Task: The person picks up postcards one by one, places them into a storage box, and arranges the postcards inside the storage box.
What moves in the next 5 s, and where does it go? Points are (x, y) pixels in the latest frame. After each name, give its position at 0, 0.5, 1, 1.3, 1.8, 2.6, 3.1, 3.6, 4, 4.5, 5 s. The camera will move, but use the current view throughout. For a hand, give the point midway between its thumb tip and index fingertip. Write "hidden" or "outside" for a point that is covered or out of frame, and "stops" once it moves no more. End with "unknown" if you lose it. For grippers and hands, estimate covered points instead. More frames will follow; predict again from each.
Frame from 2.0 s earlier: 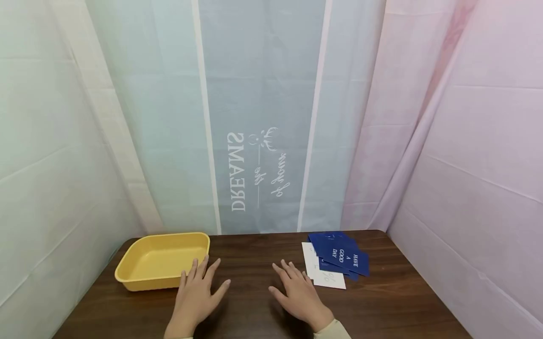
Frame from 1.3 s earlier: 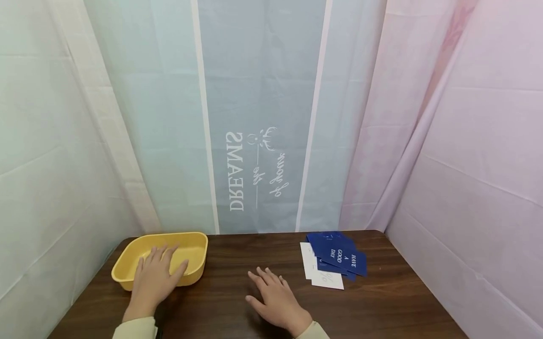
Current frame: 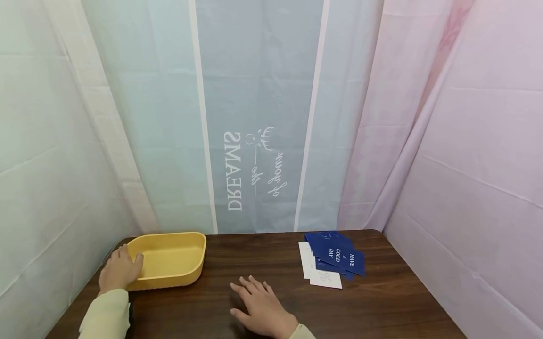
yellow plastic storage box: (160, 260) (166, 263) (172, 265) (178, 266) (194, 271) (205, 277) (213, 279) (234, 282) (246, 283) (254, 284) (257, 284)
left hand: (129, 252) (134, 253) (139, 256) (146, 258) (161, 261) (163, 263) (169, 268) (189, 274) (203, 275) (212, 277) (215, 276)
right hand: (232, 302) (236, 301) (245, 290) (251, 287) (265, 282) (282, 274) (288, 272) (295, 274) (300, 275) (308, 274) (311, 274)

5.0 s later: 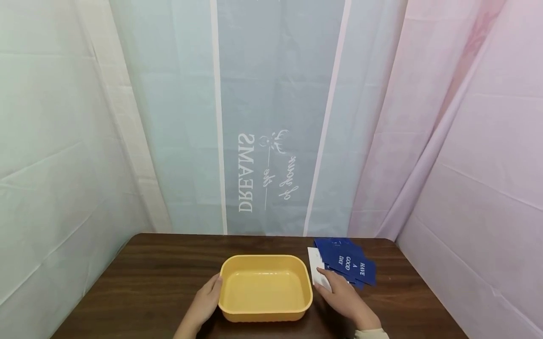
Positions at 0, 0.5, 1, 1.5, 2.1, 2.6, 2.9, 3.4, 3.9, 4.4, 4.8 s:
blue HAVE A GOOD DAY postcard: (352, 265) (352, 265) (352, 265) (352, 265) (351, 264) (352, 263) (354, 263) (355, 263) (340, 255) (312, 252) (292, 257)
right hand: (320, 281) (325, 276) (336, 268) (353, 265) (358, 268) (358, 266) (361, 261) (371, 254) (350, 244) (319, 240) (296, 243)

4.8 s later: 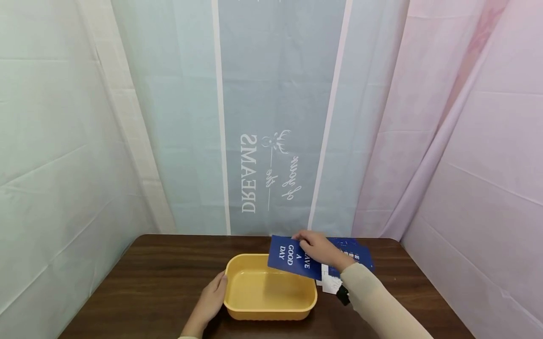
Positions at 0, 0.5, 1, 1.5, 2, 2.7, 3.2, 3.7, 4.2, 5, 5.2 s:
blue HAVE A GOOD DAY postcard: (295, 257) (273, 271) (269, 284) (270, 290) stops
right hand: (300, 243) (277, 257) (273, 270) (276, 285) (276, 289) (275, 288) (276, 269) (304, 254) (336, 255) (350, 255) (350, 255)

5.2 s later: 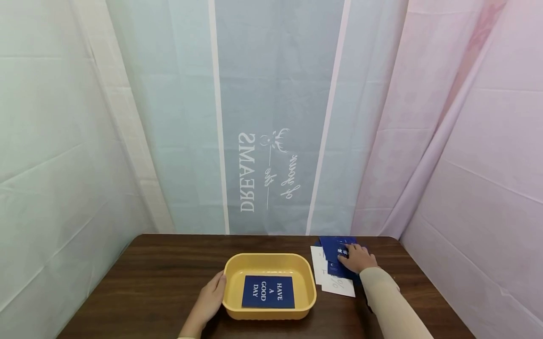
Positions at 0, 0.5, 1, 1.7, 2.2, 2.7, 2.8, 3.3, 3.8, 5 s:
blue postcard with large Chinese characters: (349, 255) (348, 256) (348, 256) (345, 253) (331, 246) (314, 244) (310, 244) (289, 253) (276, 267) (261, 290)
right hand: (349, 254) (348, 256) (349, 255) (354, 242) (341, 234) (320, 230) (316, 231) (294, 238) (278, 253) (262, 284)

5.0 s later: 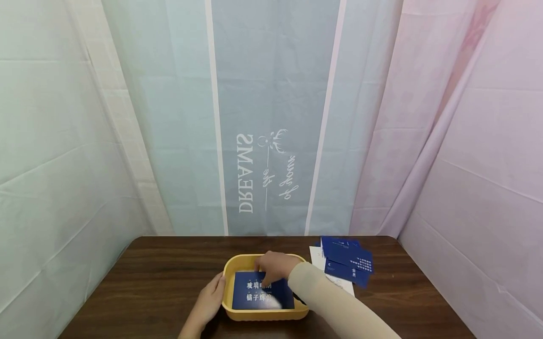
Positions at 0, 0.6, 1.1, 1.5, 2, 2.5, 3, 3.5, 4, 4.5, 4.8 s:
right hand: (262, 284) (261, 287) (262, 288) (260, 284) (275, 255) (312, 248) (348, 249) (356, 256) (357, 258) (359, 258) (363, 255)

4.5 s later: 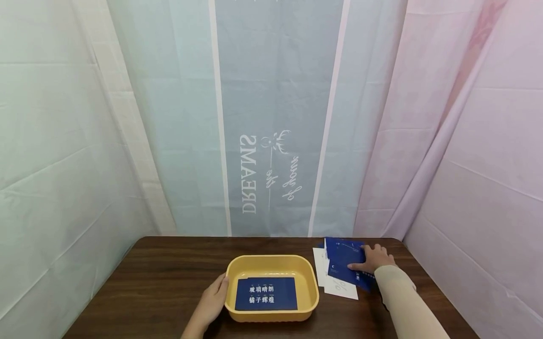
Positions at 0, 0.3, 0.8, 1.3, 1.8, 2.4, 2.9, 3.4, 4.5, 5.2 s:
blue postcard with small Chinese text: (355, 261) (356, 262) (356, 259) (348, 257) (327, 256) (301, 261) (284, 275) (282, 290) stops
right hand: (363, 260) (367, 257) (372, 249) (360, 248) (335, 246) (308, 249) (292, 263) (289, 278) (292, 285) (292, 286)

